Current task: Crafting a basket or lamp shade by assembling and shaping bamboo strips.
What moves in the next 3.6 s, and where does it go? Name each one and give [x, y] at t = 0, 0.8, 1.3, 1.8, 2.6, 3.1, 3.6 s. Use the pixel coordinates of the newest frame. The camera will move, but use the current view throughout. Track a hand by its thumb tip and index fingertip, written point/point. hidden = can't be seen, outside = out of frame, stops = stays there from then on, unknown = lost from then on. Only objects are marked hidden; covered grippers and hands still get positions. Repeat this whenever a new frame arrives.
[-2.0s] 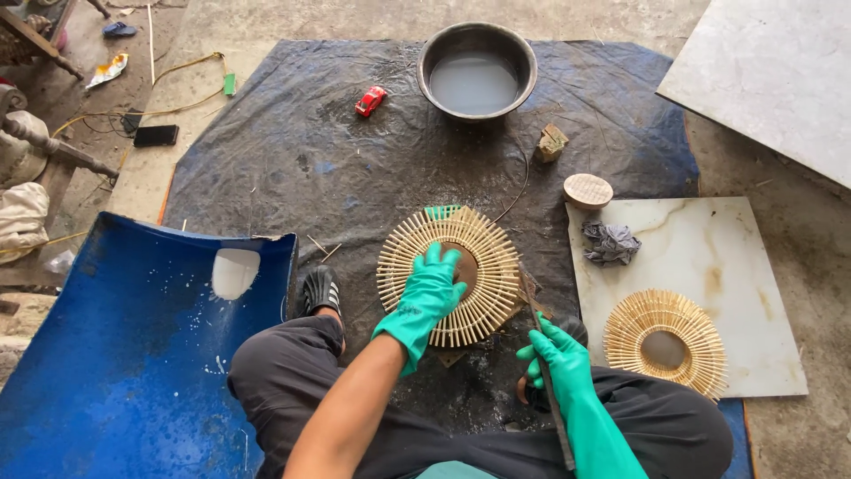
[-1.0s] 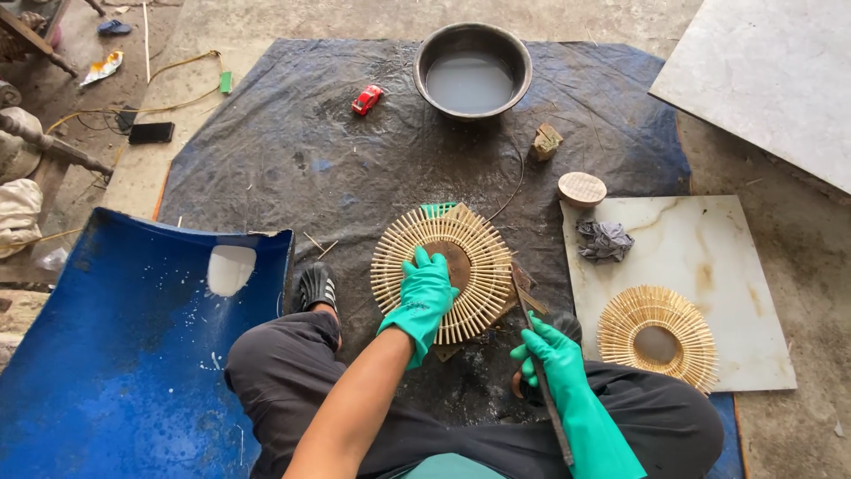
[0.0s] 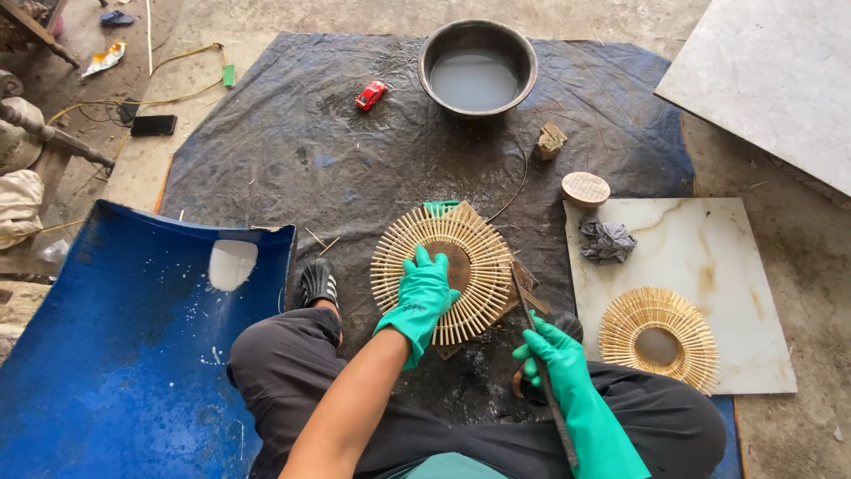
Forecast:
long dark metal bar: [543, 366] [539, 364] [544, 361] [537, 361] [542, 362] [535, 359] [555, 279]
left hand: [456, 296]/[440, 255] [451, 300]/[442, 259] [445, 303]/[445, 260] [434, 303]/[446, 260] [433, 299]/[448, 265] [425, 297]/[397, 250] [385, 288]/[387, 283]
right hand: [534, 332]/[532, 321] [531, 332]/[528, 318] [531, 329]/[529, 316] [531, 330]/[529, 315] [532, 331]/[529, 317] [529, 328]/[527, 316] [531, 296]/[538, 270]

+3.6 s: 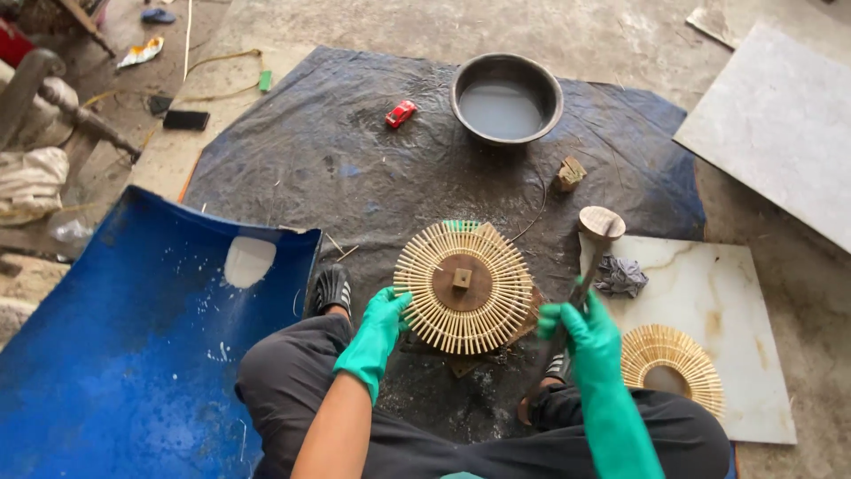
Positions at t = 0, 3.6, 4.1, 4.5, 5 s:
round bamboo spoke frame: [463, 286] [701, 404] stops
long dark metal bar: [582, 293] [529, 304] stops
right hand: [563, 305]/[568, 282] outside unknown

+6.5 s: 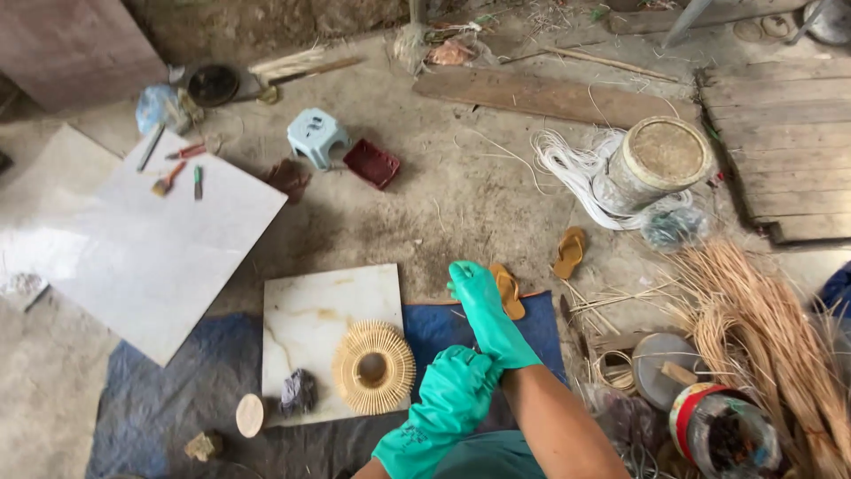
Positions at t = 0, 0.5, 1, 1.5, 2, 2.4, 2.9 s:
left hand: [499, 365]/[488, 366] [497, 250]/[491, 254] [487, 190]/[480, 185] [439, 121]/[439, 114] [404, 77]/[396, 81] [419, 28]/[407, 38] [331, 33]/[328, 50]
right hand: [452, 263]/[452, 262] [491, 248]/[497, 257] [474, 232]/[475, 225] [458, 156]/[428, 143] [408, 107]/[409, 115] [398, 82]/[399, 86] [338, 79]/[348, 88]

